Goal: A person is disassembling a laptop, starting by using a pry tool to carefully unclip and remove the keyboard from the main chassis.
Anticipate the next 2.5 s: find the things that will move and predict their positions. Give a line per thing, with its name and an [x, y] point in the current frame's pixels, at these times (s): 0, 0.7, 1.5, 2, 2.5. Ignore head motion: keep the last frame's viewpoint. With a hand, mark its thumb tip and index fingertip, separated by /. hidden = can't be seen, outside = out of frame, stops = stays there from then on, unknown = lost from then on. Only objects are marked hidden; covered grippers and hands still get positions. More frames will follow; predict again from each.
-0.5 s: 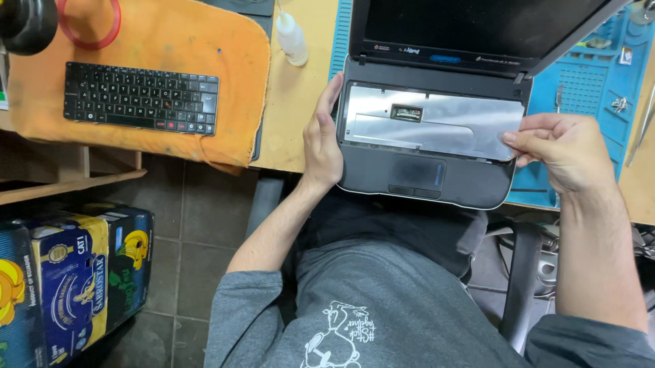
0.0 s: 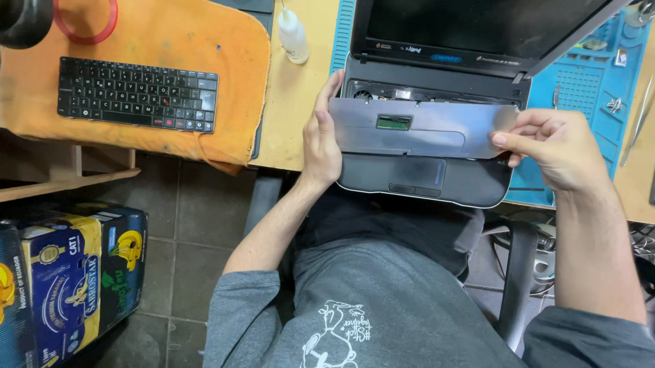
silver metal shield plate: [423, 129] [371, 105] [125, 77] [128, 84] [128, 84]
left hand: [318, 111]/[335, 75] [344, 146]/[349, 144] [105, 100]/[119, 103] [154, 102]/[165, 123] [339, 90]/[338, 89]
right hand: [494, 137]/[501, 137] [446, 148]/[456, 137] [439, 188]/[431, 177] [424, 207]/[428, 187] [512, 156]/[504, 159]

